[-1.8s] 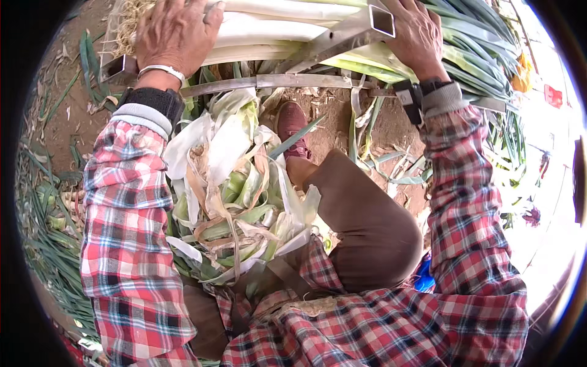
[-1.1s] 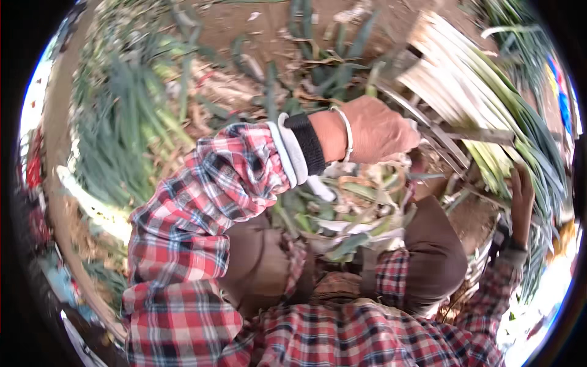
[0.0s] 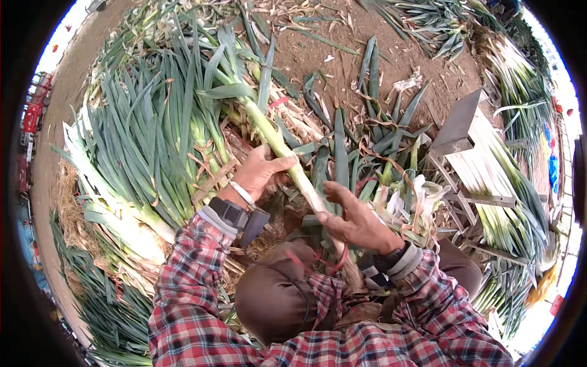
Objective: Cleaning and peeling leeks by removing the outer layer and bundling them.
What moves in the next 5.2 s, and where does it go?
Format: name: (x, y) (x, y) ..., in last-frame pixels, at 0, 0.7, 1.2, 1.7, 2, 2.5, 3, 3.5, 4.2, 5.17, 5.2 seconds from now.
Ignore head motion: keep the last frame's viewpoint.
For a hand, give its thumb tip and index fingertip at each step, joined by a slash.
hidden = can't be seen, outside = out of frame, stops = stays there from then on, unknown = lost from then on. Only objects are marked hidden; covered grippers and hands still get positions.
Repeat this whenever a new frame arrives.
long leek with white stalk: (280, 151) (411, 303) (436, 342) outside outside outside outside outside (389, 322) hidden hidden
left hand: (288, 156)/(287, 149) (484, 256)/(477, 204) unknown
right hand: (319, 214)/(325, 184) (398, 332)/(405, 278) (420, 297)/(406, 288) outside/(463, 348) (424, 363)/(446, 347) outside (420, 363)/(456, 347) outside (383, 303)/(379, 299) (347, 346)/(365, 341) (347, 346)/(365, 340)

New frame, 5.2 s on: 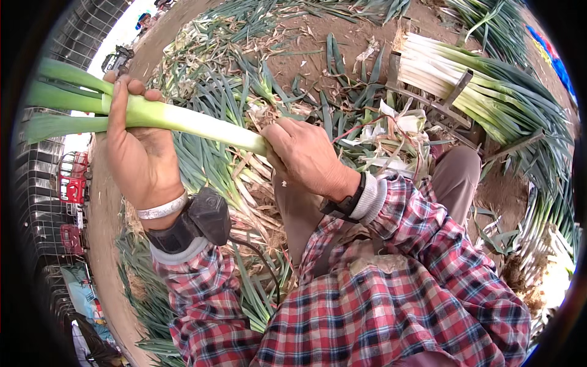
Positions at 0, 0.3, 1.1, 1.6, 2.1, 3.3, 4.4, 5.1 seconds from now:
long leek with white stalk: (183, 120) (182, 144) (185, 137) (187, 113) (201, 120) (211, 129) (192, 156) (193, 160)
left hand: (113, 91)/(112, 70) (94, 121)/(99, 87) (69, 119)/(103, 82) (107, 73)/(121, 52) (131, 68)/(145, 55) (139, 73)/(149, 65) (81, 124)/(98, 113) (81, 132)/(101, 112)
right hand: (264, 150)/(270, 140) (271, 123)/(272, 132) (339, 127)/(342, 126) (271, 153)/(275, 136) (295, 169)/(310, 161) (302, 180)/(312, 171) (279, 174)/(286, 169) (280, 156)/(284, 158)

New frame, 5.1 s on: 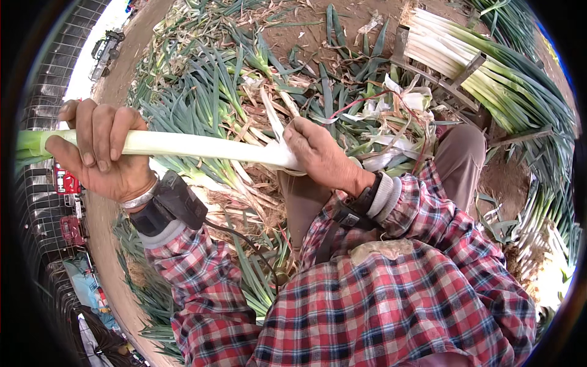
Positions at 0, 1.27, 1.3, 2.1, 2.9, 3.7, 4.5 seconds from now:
long leek with white stalk: (174, 145) (174, 133) (176, 125) (174, 154) (181, 162) (176, 153) (180, 149)
left hand: (49, 134)/(67, 107) (69, 122)/(85, 116) (78, 113)/(94, 105) (61, 167)/(76, 151) (65, 186)/(88, 158) (91, 129)/(98, 134) (97, 138)/(91, 145)
right hand: (277, 133)/(281, 135) (260, 136)/(272, 144) (262, 131)/(273, 139) (311, 153)/(307, 134) (288, 158)/(290, 146) (312, 192)/(311, 185) (293, 152)/(300, 143)

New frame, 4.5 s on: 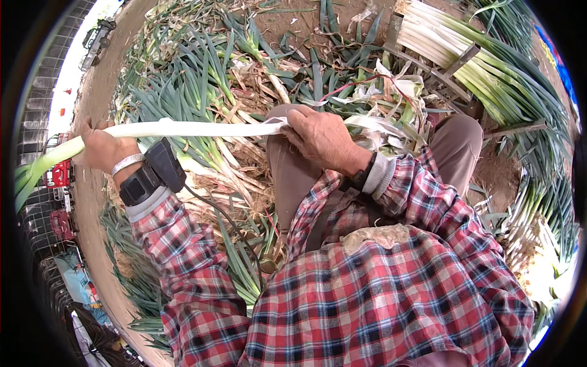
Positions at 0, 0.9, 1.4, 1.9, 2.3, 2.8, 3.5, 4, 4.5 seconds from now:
long leek with white stalk: (165, 128) (152, 97) hidden (497, 25) (473, 38) (435, 7) hidden hidden hidden
left hand: (82, 119)/(76, 127) (47, 110)/(60, 96) unknown
right hand: (281, 131)/(288, 122) (366, 80)/(356, 56) unknown

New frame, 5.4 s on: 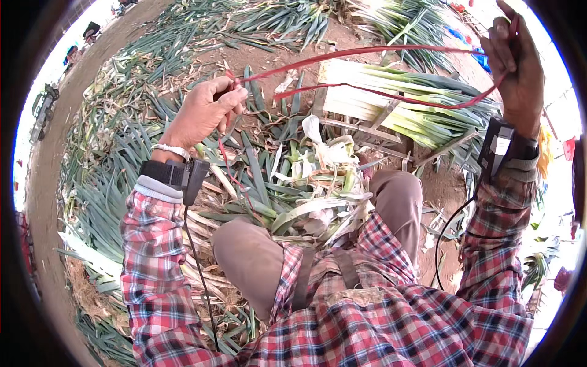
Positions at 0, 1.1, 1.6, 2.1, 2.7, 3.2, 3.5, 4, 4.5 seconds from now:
red plastic tie string: (385, 48) (90, 132) (126, 273) outside outside hidden hidden hidden hidden
leek with broad floppy leaves: (204, 158) (204, 158) (204, 158) (204, 158) (204, 158) (229, 147) (210, 150) (209, 150) (212, 156)
left hand: (241, 88)/(242, 95) (46, 246)/(48, 217) (105, 324)/(114, 314) outside (215, 196)/(212, 196) (253, 183)/(258, 186) (178, 139)/(188, 141) (191, 140)/(187, 142) (177, 136)/(193, 126)
right hand: (506, 23)/outside (237, 98)/(233, 70) (203, 226)/(189, 211) (268, 126)/(267, 123) (297, 146)/(296, 144) (232, 162)/(234, 164) (262, 191)/(253, 173) (272, 218)/(264, 190) (313, 239)/(296, 227)

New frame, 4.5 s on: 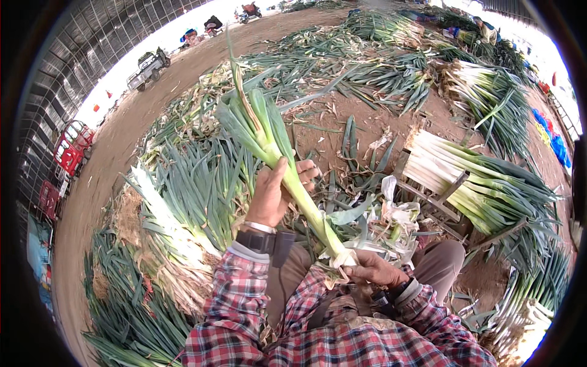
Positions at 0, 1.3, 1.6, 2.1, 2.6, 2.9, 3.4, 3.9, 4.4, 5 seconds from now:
leek with broad floppy leaves: (293, 183) (292, 199) (283, 205) (291, 206) (277, 194) (268, 197) (200, 194) (194, 203) (235, 214) (242, 201)
left hand: (278, 160)/(289, 157) (274, 167)/(287, 163) (270, 173)/(277, 165) (259, 165)/(283, 166) (245, 146)/(263, 141) (235, 146)/(251, 142) (136, 139)/(153, 130) (139, 139)/(164, 124) (178, 142)/(199, 151) (218, 145)/(238, 149)
right hand: (342, 268)/(334, 256) (307, 216)/(310, 204) (303, 218)/(313, 219) (331, 195)/(319, 197) (309, 244)/(312, 205) (299, 231)/(307, 223) (387, 264)/(390, 265) (277, 256)/(272, 227) (296, 238)/(297, 244) (292, 236)/(300, 237)

